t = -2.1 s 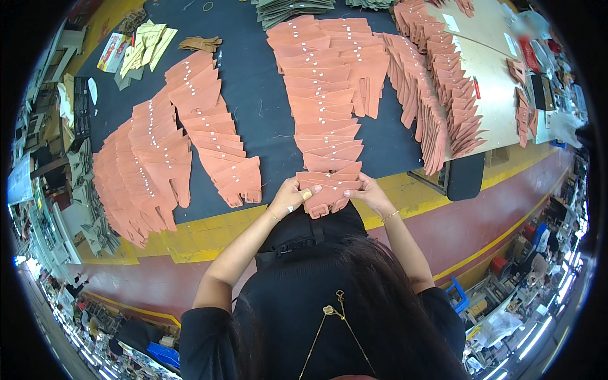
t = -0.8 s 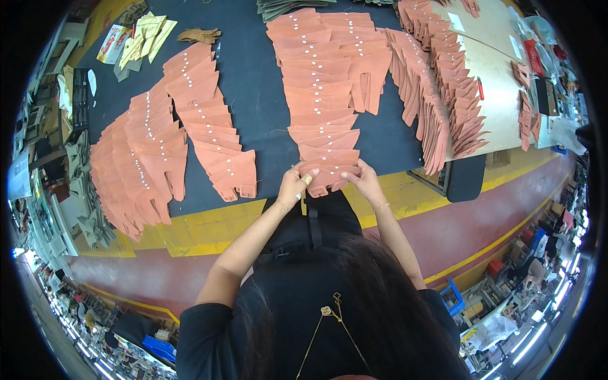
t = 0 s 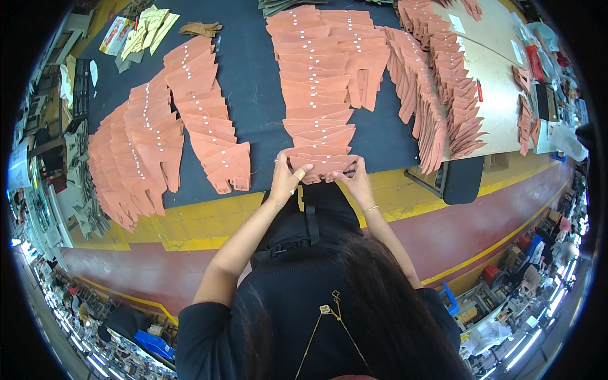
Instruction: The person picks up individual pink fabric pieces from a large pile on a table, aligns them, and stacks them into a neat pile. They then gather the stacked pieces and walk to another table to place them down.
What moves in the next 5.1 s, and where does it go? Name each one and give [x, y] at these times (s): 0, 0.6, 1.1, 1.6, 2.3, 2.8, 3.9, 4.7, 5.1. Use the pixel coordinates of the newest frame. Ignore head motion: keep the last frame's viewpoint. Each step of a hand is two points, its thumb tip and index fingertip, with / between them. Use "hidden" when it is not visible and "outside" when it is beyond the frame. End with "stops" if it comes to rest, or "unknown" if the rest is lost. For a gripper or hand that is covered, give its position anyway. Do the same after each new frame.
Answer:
left hand: [309, 165]/[296, 152] [307, 172]/[288, 153] [307, 170]/[280, 152] [304, 174]/[273, 151] [278, 143]/[243, 125] [318, 118]/[278, 103] [336, 111]/[298, 95] [340, 118]/[301, 103] [341, 116]/[304, 100]
right hand: [334, 174]/[349, 160] [333, 172]/[354, 154] [338, 172]/[359, 152] [338, 171]/[361, 150] [403, 74]/[409, 70] [445, 44]/[443, 42] [434, 22]/[430, 22] [434, 15]/[431, 15] outside

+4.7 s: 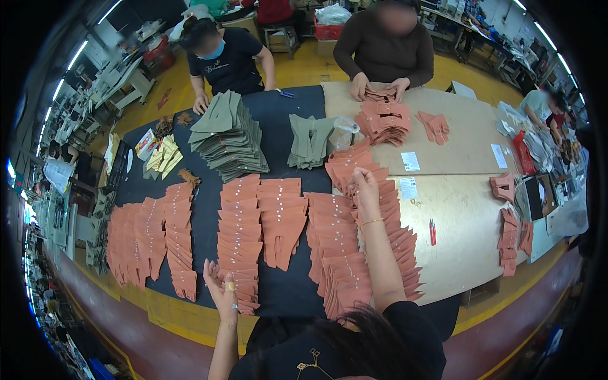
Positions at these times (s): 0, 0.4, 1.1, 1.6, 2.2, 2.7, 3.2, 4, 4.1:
banded bundle of pink fabric pieces: [380, 93] [380, 93] [362, 120] [211, 191] [128, 371] [101, 354] [71, 305] [56, 187] [56, 184]
yellow rubber band: hidden hidden hidden hidden [148, 350] hidden hidden [65, 185] [66, 182]
left hand: [229, 275]/[207, 260] [231, 274]/[209, 259] [230, 270]/[210, 256] [207, 286]/[191, 273] [142, 358]/[148, 346] [115, 350]/[115, 345] [80, 304]/[82, 301] [62, 191]/[67, 189] [62, 186]/[67, 184]
right hand: [356, 170]/[355, 169] [377, 144]/[370, 142] [402, 124]/[390, 116] [368, 152]/[378, 141] [149, 347]/[144, 337] [114, 341]/[113, 337] [80, 298]/[81, 298] [64, 190]/[66, 182] [64, 188]/[65, 180]

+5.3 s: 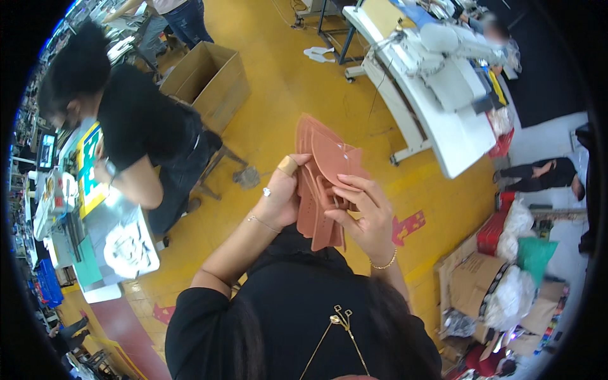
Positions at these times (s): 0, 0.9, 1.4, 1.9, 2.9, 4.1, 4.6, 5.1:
banded bundle of pink fabric pieces: [318, 182] outside outside outside outside outside outside outside
left hand: [304, 151]/[328, 151] outside outside outside outside outside outside outside
right hand: [331, 209]/[343, 187] outside outside outside outside outside outside outside

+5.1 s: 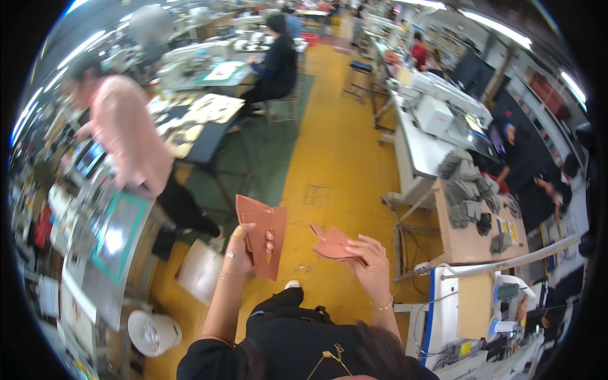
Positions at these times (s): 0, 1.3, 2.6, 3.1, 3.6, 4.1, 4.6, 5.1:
banded bundle of pink fabric pieces: [261, 233] [345, 45] [378, 41] [386, 45] stops
bundle of pink fabric pieces: [334, 244] [366, 41] [400, 52] [404, 45] stops
yellow rubber band: hidden hidden [381, 42] [389, 46] [393, 51] [393, 53] [392, 52] [391, 48]
left hand: [252, 221]/[268, 221] [344, 42]/[347, 46] [378, 40]/[379, 43] [386, 43]/[386, 46] [389, 47]/[390, 51] stops
right hand: [353, 257]/[350, 248] [368, 65]/[370, 65] [405, 66]/[407, 69] [402, 59]/[403, 61] [393, 52]/[393, 53] [392, 53]/[392, 54] [392, 52]/[391, 53] [396, 49]/[394, 50]

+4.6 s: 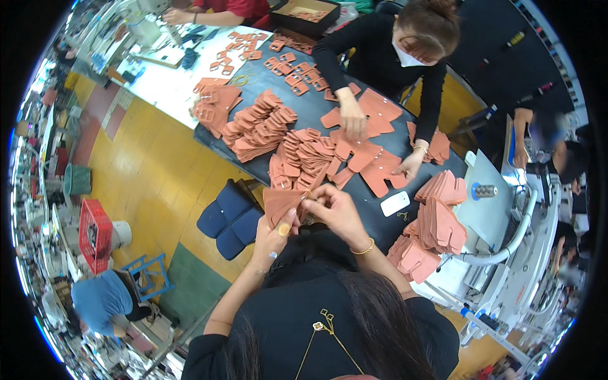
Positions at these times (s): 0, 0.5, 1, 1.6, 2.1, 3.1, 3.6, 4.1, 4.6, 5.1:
banded bundle of pink fabric pieces: [284, 205] [275, 214] [209, 188] [263, 207] [273, 209] [277, 212] [286, 208] [302, 200] [290, 215] [311, 219]
yellow rubber band: [304, 198] [302, 211] [313, 222] [310, 184] hidden hidden hidden hidden [357, 181] [332, 226]
left hand: [292, 208]/[298, 210] [276, 215]/[278, 213] [180, 201]/[194, 178] [221, 203]/[269, 195] [223, 204]/[263, 194] [264, 213]/[256, 192] [261, 201]/[256, 184] [288, 223]/[280, 196] [262, 216]/[276, 197] [297, 225]/[301, 207]
right hand: [306, 201]/[309, 202] [326, 196]/[312, 198] [314, 212]/[313, 218] [300, 200]/[301, 174] [321, 202]/[325, 191] [314, 206]/[308, 179] [314, 193]/[308, 178] [306, 195]/[299, 180] [346, 191]/[348, 168] [319, 225]/[322, 185]

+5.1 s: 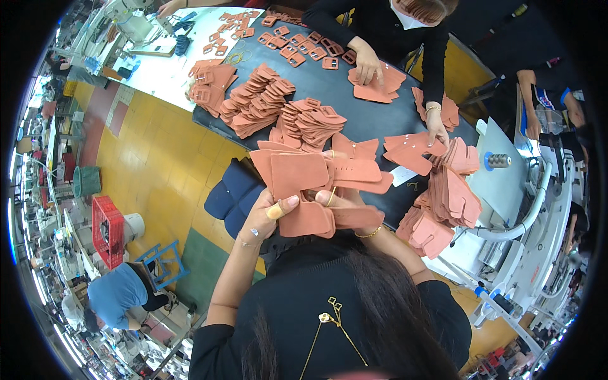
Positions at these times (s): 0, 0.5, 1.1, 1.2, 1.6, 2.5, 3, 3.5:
banded bundle of pink fabric pieces: [309, 190] [289, 209] [274, 216] [287, 199] [307, 186] [350, 163] [357, 161] [363, 150]
yellow rubber band: [332, 196] [349, 194] [266, 185] [271, 185] [307, 171] [350, 152] [357, 150] hidden
left hand: [294, 197]/[300, 178] [268, 215]/[270, 197] [271, 206]/[271, 196] [280, 205]/[280, 200] [293, 170]/[290, 178] [279, 173]/[285, 169] [294, 183]/[299, 181] [317, 190]/[320, 186]
right hand: [316, 195]/[319, 153] [314, 241]/[339, 167] [278, 188]/[282, 164] [294, 172]/[303, 142] [317, 187]/[313, 183] [363, 166]/[377, 167] [366, 163]/[374, 167] [365, 151]/[378, 134]

